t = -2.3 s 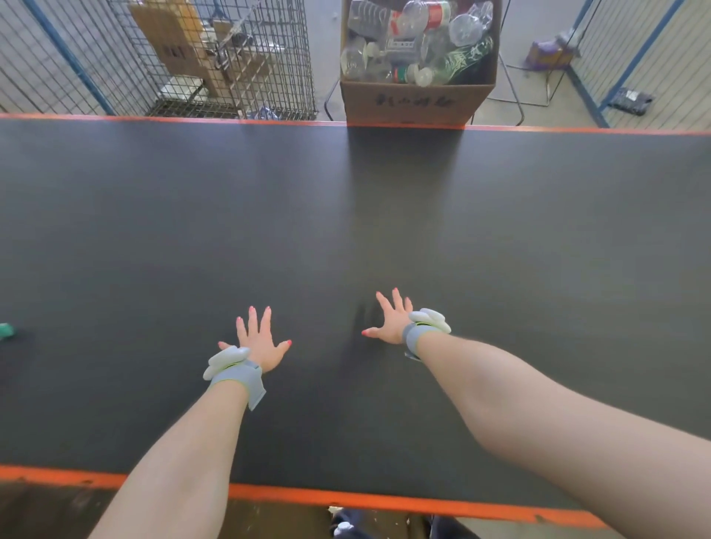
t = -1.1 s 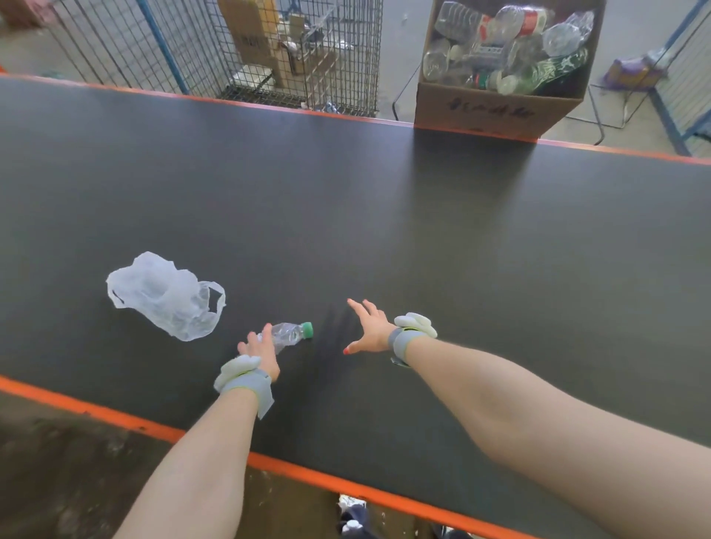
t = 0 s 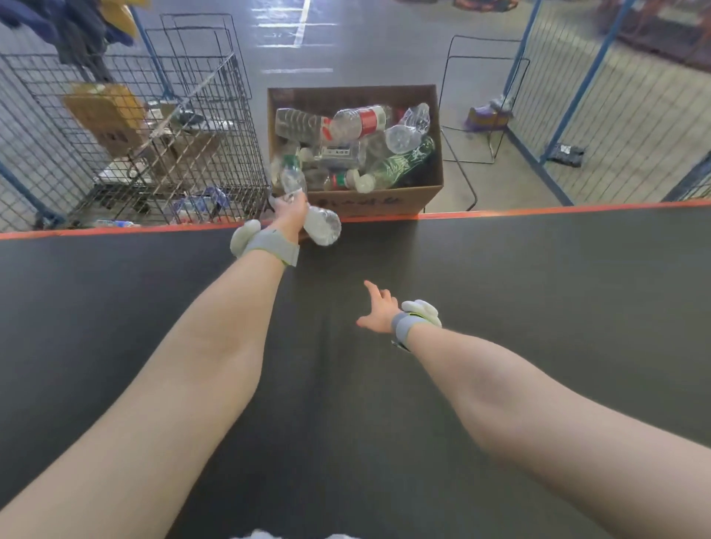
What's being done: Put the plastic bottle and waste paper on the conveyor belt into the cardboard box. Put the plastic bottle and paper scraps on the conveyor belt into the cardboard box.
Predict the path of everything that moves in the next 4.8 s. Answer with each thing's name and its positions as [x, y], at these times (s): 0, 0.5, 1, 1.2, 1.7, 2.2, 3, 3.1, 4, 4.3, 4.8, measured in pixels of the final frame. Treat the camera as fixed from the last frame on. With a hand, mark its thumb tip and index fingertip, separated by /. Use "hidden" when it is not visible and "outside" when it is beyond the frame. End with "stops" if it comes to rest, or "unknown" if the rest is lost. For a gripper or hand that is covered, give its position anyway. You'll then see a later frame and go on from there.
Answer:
crushed plastic bottle with green cap: [302, 206] [317, 163] [319, 155] [320, 156] [319, 152] [320, 160] [321, 164] [324, 169] stops
left hand: [300, 189]/[284, 203] [318, 154]/[289, 154] [329, 149]/[294, 144] [334, 157]/[299, 155] [334, 150]/[301, 151] [342, 166]/[305, 160] [341, 175]/[309, 172] [337, 185]/[309, 181] [321, 421]/[280, 381] [310, 500]/[269, 437] outside
right hand: [358, 323]/[367, 281] [352, 286]/[357, 255] [344, 285]/[349, 253] [342, 284]/[348, 252] [347, 281]/[352, 249] [348, 279]/[356, 246] [359, 283]/[367, 251] [360, 286]/[369, 253] [355, 424]/[377, 362] [363, 496]/[386, 415] outside

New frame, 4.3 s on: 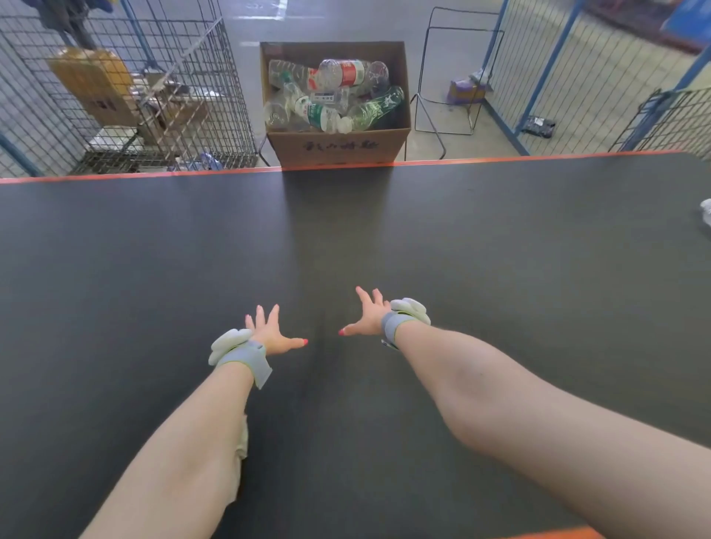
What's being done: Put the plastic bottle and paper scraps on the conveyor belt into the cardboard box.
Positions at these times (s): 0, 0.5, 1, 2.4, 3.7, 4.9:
white plastic bag with purple print: hidden hidden hidden outside [246, 322] [355, 326]
left hand: [304, 340]/[272, 305] [285, 454]/[273, 390] [268, 398]/[243, 357] [194, 456]/[187, 403] [189, 411]/[182, 381] [130, 472]/[109, 424]
right hand: [342, 333]/[360, 287] [329, 451]/[334, 379] [319, 389]/[334, 340] [252, 412]/[255, 356] [231, 367]/[249, 336] [246, 408]/[239, 354]

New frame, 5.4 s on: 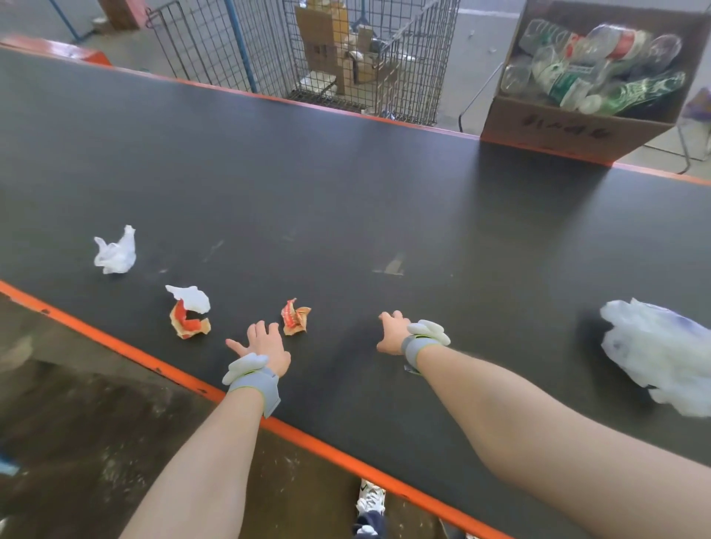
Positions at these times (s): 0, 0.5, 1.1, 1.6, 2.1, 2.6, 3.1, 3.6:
crumpled translucent plastic glove: [116, 252] [116, 252] [116, 252] [343, 308] [381, 344] [418, 393] stops
red, white and blue paper cup: hidden outside outside outside outside outside [304, 295] [397, 315]
left hand: [281, 352]/[273, 326] [275, 358]/[257, 325] [293, 362]/[275, 311] [330, 335]/[320, 290] [319, 339]/[302, 297] [282, 340]/[263, 298] [309, 326]/[279, 287] [345, 335]/[349, 291]
right hand: [379, 345]/[383, 323] [367, 347]/[362, 314] [367, 366]/[341, 330] [376, 340]/[362, 293] [370, 354]/[371, 303] [341, 345]/[343, 298] [369, 331]/[371, 285] [386, 333]/[395, 294]

